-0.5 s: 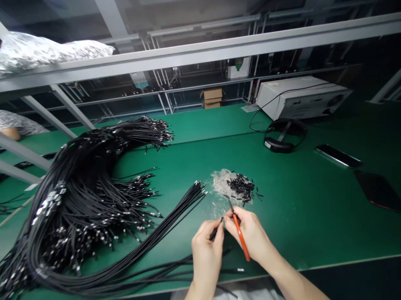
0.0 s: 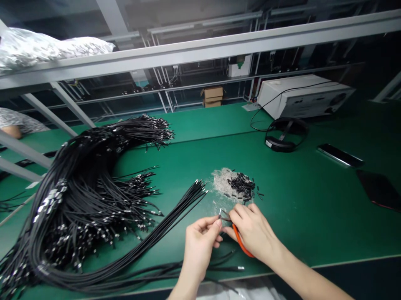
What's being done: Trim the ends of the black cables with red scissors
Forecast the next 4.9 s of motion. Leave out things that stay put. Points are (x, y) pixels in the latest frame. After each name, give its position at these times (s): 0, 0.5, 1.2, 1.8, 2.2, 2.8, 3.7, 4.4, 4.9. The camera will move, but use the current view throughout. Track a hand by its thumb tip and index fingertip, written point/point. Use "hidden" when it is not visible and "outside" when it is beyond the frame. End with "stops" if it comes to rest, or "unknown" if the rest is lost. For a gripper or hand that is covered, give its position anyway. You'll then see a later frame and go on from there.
red scissors: (237, 233) (235, 231) (246, 234) (251, 222) (228, 230) (233, 234) (236, 228) (238, 224) (237, 224)
black cable: (217, 220) (217, 222) (215, 241) (225, 257) stops
black cable: hidden hidden hidden (200, 201) (210, 220) (213, 221) (213, 217) stops
left hand: (223, 220)/(221, 218) (222, 220)/(222, 222) (210, 241)/(215, 240) (195, 206)/(198, 207) (211, 224)/(217, 221) (216, 219)/(219, 226) (218, 216)/(220, 221) stops
right hand: (227, 225)/(233, 222) (229, 217)/(232, 223) (232, 226)/(240, 233) (233, 212)/(236, 219) (217, 213)/(219, 222) (223, 229)/(229, 223) (226, 218)/(231, 220) (220, 212)/(219, 215) (219, 214)/(219, 218)

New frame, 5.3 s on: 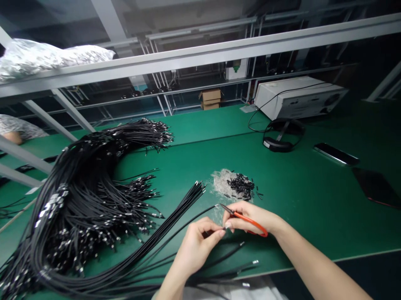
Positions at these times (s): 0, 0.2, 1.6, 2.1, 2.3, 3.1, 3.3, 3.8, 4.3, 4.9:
red scissors: (245, 220) (246, 220) (237, 241) (243, 231) (245, 228) (240, 234) (239, 234) (245, 238) (237, 240) (253, 269)
black cable: (221, 230) (216, 228) (217, 229) (216, 229) (215, 228) (215, 226) (214, 226) (212, 229) (213, 231) (220, 259)
black cable: (199, 214) (199, 214) (199, 214) (199, 214) (199, 214) (199, 214) (199, 214) (199, 214) (199, 214) (206, 210)
left hand: (224, 230)/(227, 236) (221, 227)/(224, 234) (219, 224)/(221, 228) (220, 230)/(222, 224) (217, 231)/(221, 227) (215, 230)/(220, 228) (215, 228)/(220, 228) (216, 230)/(220, 231) (217, 228)/(221, 232) (206, 215)/(210, 212)
right hand: (226, 223)/(228, 227) (229, 211)/(232, 215) (234, 227)/(234, 230) (224, 220)/(227, 226) (225, 217)/(224, 218) (222, 221)/(221, 226) (223, 222)/(222, 227) (230, 228)/(235, 226) (234, 226)/(233, 231) (240, 256)/(247, 262)

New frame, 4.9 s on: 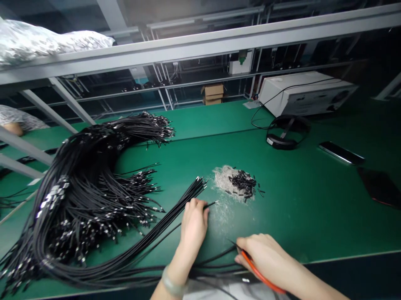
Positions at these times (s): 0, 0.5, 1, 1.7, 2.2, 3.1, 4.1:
red scissors: (252, 264) (235, 221) (227, 230) (235, 231) (240, 229) (242, 224) (239, 234)
black cable: (207, 206) (212, 212) (216, 222) (216, 219) (217, 216) (217, 222) (216, 224)
left hand: (207, 210)/(210, 208) (210, 217)/(214, 216) (219, 223)/(222, 227) (221, 217)/(222, 226) (222, 215)/(224, 221) (219, 221)/(223, 233) (219, 222)/(222, 228)
right hand: (239, 251)/(247, 257) (220, 204)/(220, 212) (224, 213)/(223, 220) (229, 220)/(231, 222) (231, 219)/(236, 220) (223, 216)/(221, 220) (234, 224)/(235, 224)

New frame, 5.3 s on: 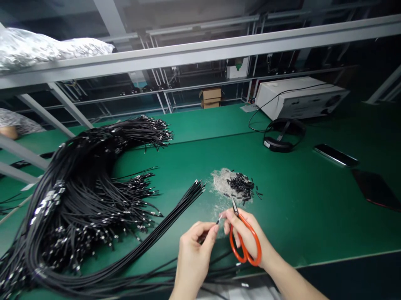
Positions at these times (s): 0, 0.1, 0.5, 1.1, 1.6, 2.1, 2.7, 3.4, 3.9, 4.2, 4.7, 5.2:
red scissors: (242, 232) (240, 235) (238, 234) (242, 230) (234, 236) (241, 233) (245, 249) (240, 226) (229, 235) (239, 226) (231, 237) (242, 231)
black cable: (215, 224) (214, 227) (214, 224) (215, 222) (216, 223) (218, 224) (219, 260) (219, 260) hidden hidden hidden hidden
black cable: hidden hidden hidden hidden hidden hidden (195, 194) (204, 204) (215, 226) (216, 230) (216, 228) (216, 220)
left hand: (217, 229)/(220, 229) (218, 230)/(221, 228) (218, 229)/(221, 231) (218, 227)/(219, 226) (221, 225)/(220, 228) (221, 229)/(222, 231) (192, 202)/(197, 200) (196, 214)/(202, 210) (219, 226)/(223, 227) (221, 227)/(225, 226) (222, 228)/(226, 233) (220, 222)/(221, 222)
right hand: (227, 212)/(223, 220) (223, 216)/(223, 224) (221, 220)/(221, 224) (226, 218)/(227, 221) (228, 222)/(231, 228) (232, 218)/(234, 223) (233, 244)/(233, 246) (225, 211)/(222, 211) (225, 219)/(224, 227) (224, 214)/(225, 221) (226, 222)/(226, 229) (231, 217)/(231, 222)

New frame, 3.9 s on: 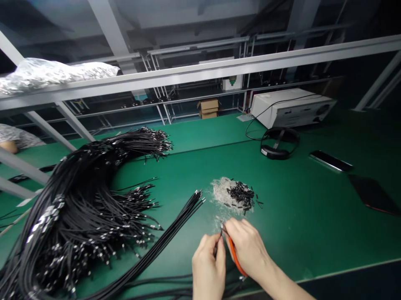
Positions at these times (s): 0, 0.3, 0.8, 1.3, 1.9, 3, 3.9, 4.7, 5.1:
red scissors: (232, 247) (242, 238) (235, 250) (246, 243) (236, 243) (246, 231) (248, 237) (241, 243) (247, 237)
left hand: (222, 238)/(226, 239) (224, 239)/(228, 238) (225, 239)/(229, 245) (223, 234)/(223, 233) (224, 229)/(225, 238) (227, 231)/(228, 236) (224, 231)/(226, 239) (226, 232)/(227, 239) (228, 233)/(229, 238)
right hand: (228, 231)/(227, 239) (227, 225)/(228, 232) (229, 233)/(229, 241) (234, 228)/(234, 234) (229, 231)/(232, 235) (229, 215)/(230, 223) (232, 223)/(236, 226) (232, 231)/(236, 234) (228, 224)/(228, 229)

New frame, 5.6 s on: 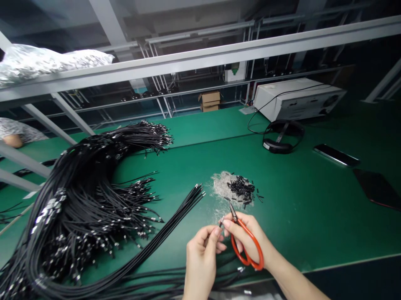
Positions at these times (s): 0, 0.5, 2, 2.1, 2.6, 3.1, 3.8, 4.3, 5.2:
red scissors: (243, 237) (243, 235) (244, 232) (249, 231) (266, 260) (243, 235) (227, 235) (235, 240) (233, 242)
black cable: (219, 227) (217, 227) (221, 227) (222, 229) (227, 262) (227, 262) hidden hidden hidden
black cable: hidden hidden hidden hidden hidden (193, 203) (213, 226) (211, 228) (214, 228)
left hand: (220, 229)/(224, 234) (220, 230)/(223, 230) (224, 229)/(225, 233) (228, 235)/(229, 238) (189, 208)/(191, 207) (188, 208)/(190, 210) (213, 231)/(217, 231) (212, 230)/(216, 235) (217, 227)/(219, 236)
right hand: (224, 221)/(222, 225) (224, 221)/(223, 226) (234, 219)/(232, 221) (233, 221)/(232, 221) (251, 252)/(258, 260) (226, 221)/(229, 228) (218, 217)/(219, 225) (225, 226)/(228, 230) (234, 228)/(229, 232)

